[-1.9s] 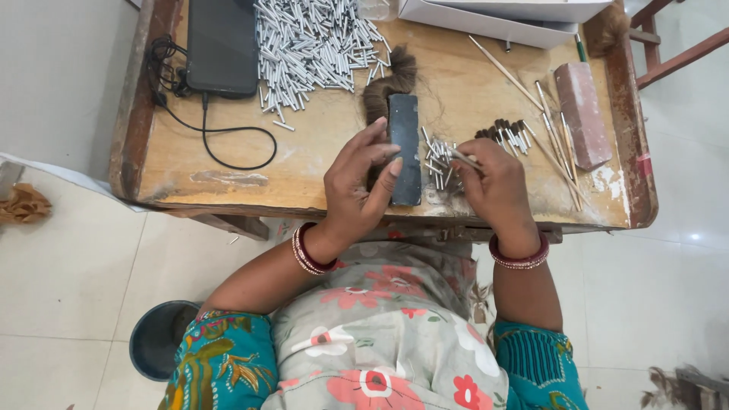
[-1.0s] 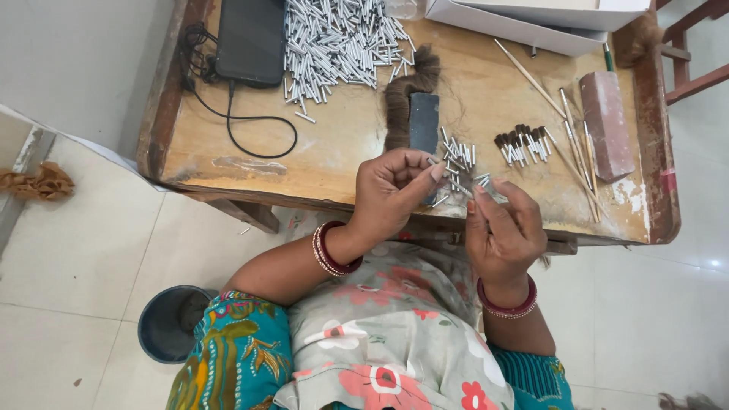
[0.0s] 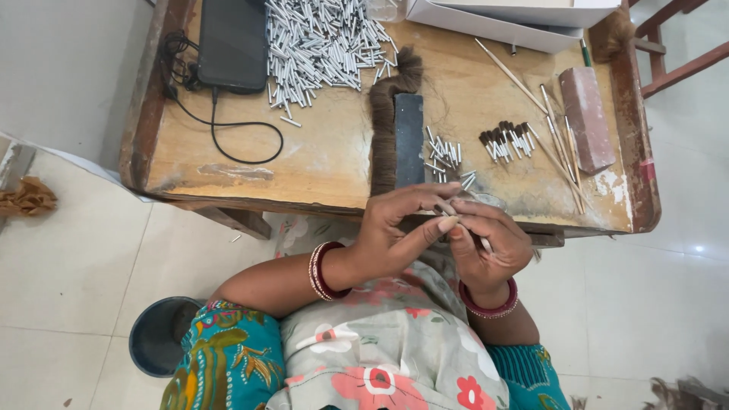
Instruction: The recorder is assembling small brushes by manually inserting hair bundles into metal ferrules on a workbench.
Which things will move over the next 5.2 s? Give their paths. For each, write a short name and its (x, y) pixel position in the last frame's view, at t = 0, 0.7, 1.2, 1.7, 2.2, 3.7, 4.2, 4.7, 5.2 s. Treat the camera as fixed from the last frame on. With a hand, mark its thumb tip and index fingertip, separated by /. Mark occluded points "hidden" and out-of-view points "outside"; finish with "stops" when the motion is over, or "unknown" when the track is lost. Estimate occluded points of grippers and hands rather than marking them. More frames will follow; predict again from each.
thin metal push rod: (483, 241) (477, 275) (479, 153) (482, 167) (477, 218) (481, 256) (510, 157) (458, 146) (461, 193)
metal ferrule with hair tuft: hidden hidden hidden (448, 163) (438, 184) (444, 207) (496, 146) hidden hidden
left hand: (446, 219)/(448, 210) (441, 224)/(440, 225) (397, 154)/(391, 129) (431, 172)/(435, 161) (437, 188)/(450, 187) (442, 220)/(447, 210) (396, 154)/(389, 136) (403, 158)/(399, 144) (417, 172)/(424, 171)
right hand: (453, 224)/(459, 215) (443, 241)/(451, 234) (474, 155)/(481, 152) (477, 161)/(484, 162) (441, 197)/(459, 193) (451, 225)/(460, 217) (496, 157)/(502, 150) (468, 159)/(475, 153) (449, 208)/(474, 171)

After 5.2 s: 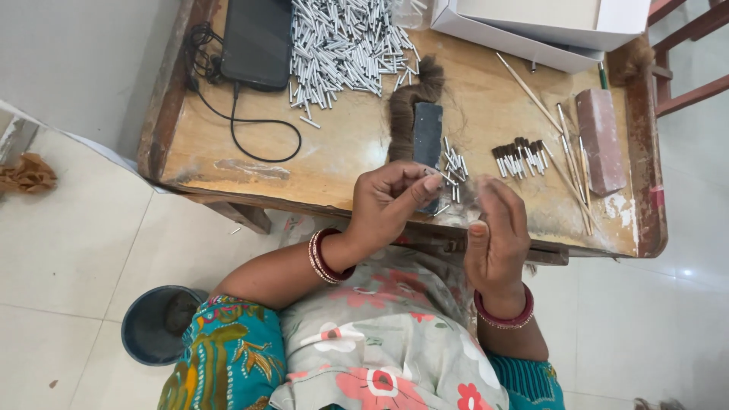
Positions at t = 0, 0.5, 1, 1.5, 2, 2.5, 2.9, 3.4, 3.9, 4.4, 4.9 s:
thin metal push rod: (473, 205) (457, 207) (476, 230) (472, 228) (448, 204) (446, 209) (486, 251) (492, 264) (484, 249) (496, 189) (505, 206)
metal ferrule with hair tuft: (435, 174) (436, 185) (429, 182) (443, 204) (428, 182) (427, 185) (449, 216) (448, 229) (458, 216) (499, 165) (499, 165)
left hand: (430, 181)/(437, 180) (436, 191)/(439, 193) (427, 184)/(436, 184) (441, 209)/(448, 213) (426, 187)/(430, 183) (431, 193)/(432, 196) (448, 227)/(451, 216) (433, 212)/(439, 213) (454, 228)/(462, 228) (417, 167)/(415, 150) (450, 204)/(452, 194)
right hand: (459, 219)/(488, 184) (466, 214)/(473, 207) (453, 214)/(467, 202) (451, 214)/(466, 208) (458, 213)/(466, 206) (451, 210)/(457, 203) (455, 232)/(460, 222) (455, 242)/(461, 233) (455, 238)/(461, 233) (487, 191)/(489, 181) (481, 200)/(488, 192)

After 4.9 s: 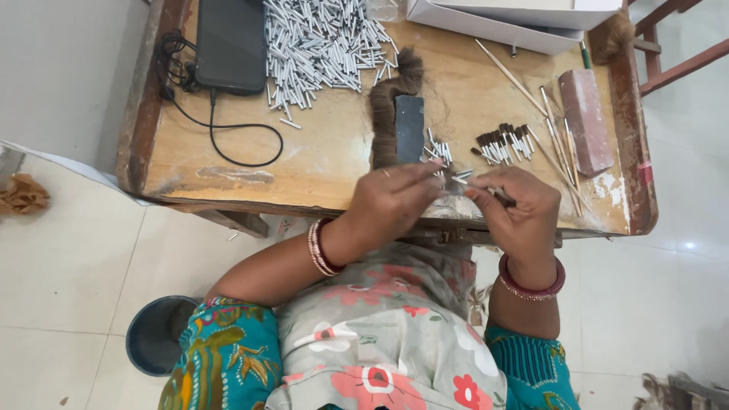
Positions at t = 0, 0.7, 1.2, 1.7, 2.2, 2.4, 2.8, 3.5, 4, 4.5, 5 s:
thin metal push rod: (492, 192) (443, 192) (482, 239) (486, 244) (513, 191) (496, 166) (498, 171) (444, 196) (469, 216) (485, 248) (479, 243)
metal ferrule with hair tuft: (459, 180) (422, 172) (441, 204) (448, 215) hidden hidden hidden hidden hidden hidden hidden
metal ferrule with hair tuft: hidden hidden hidden hidden hidden hidden (465, 161) (422, 169) (414, 179) (443, 221) (449, 209)
left hand: (437, 194)/(438, 183) (423, 178)/(425, 179) (441, 215)/(444, 204) (428, 207)/(434, 206) (426, 176)/(422, 146) (394, 148)/(391, 130) (424, 174)/(425, 151) (419, 175)/(421, 172) (417, 188)/(421, 180) (427, 209)/(433, 209) (442, 219)/(446, 219)
right hand: (468, 188)/(475, 179) (452, 198)/(458, 193) (450, 219)/(455, 211) (455, 229)/(461, 219) (497, 175)/(499, 169) (488, 162)/(489, 152) (469, 167)/(480, 161) (451, 198)/(458, 191) (443, 210)/(458, 196) (452, 230)/(461, 223) (444, 229)/(450, 220)

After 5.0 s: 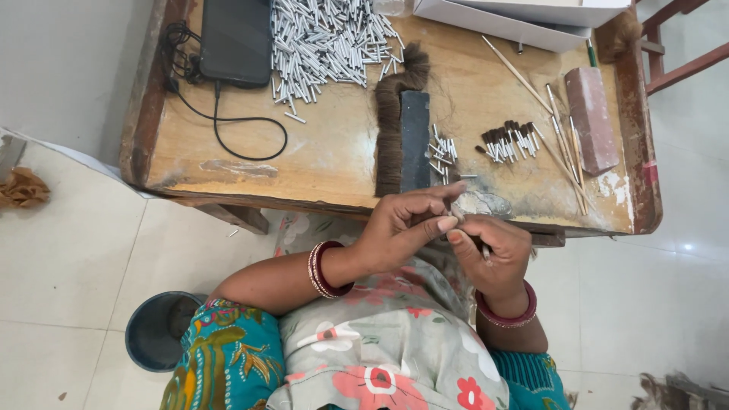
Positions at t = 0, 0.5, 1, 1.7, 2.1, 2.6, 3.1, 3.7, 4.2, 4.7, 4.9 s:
thin metal push rod: (483, 248) (462, 145) (466, 213) (448, 195) (484, 246) (486, 256) (507, 185) (480, 212) (446, 196) (465, 219) (484, 240)
metal ferrule with hair tuft: hidden hidden (453, 179) (428, 176) (446, 210) (451, 212) hidden hidden hidden hidden hidden
metal ferrule with hair tuft: hidden hidden hidden hidden hidden hidden hidden (449, 184) (426, 174) (418, 180) (446, 208)
left hand: (446, 224)/(450, 224) (401, 155)/(399, 140) (446, 185)/(450, 174) (431, 184)/(429, 189) (443, 219)/(448, 210) (442, 220)/(452, 206) (427, 176)/(416, 146) (444, 192)/(443, 180) (424, 181)/(427, 180) (423, 187)/(428, 187) (445, 218)/(450, 211)
right hand: (448, 234)/(454, 225) (457, 154)/(466, 154) (444, 184)/(470, 178) (454, 198)/(460, 192) (453, 225)/(461, 217) (454, 229)/(463, 221) (490, 172)/(495, 167) (453, 189)/(488, 173) (453, 203)/(461, 199) (444, 204)/(460, 197) (453, 222)/(460, 213)

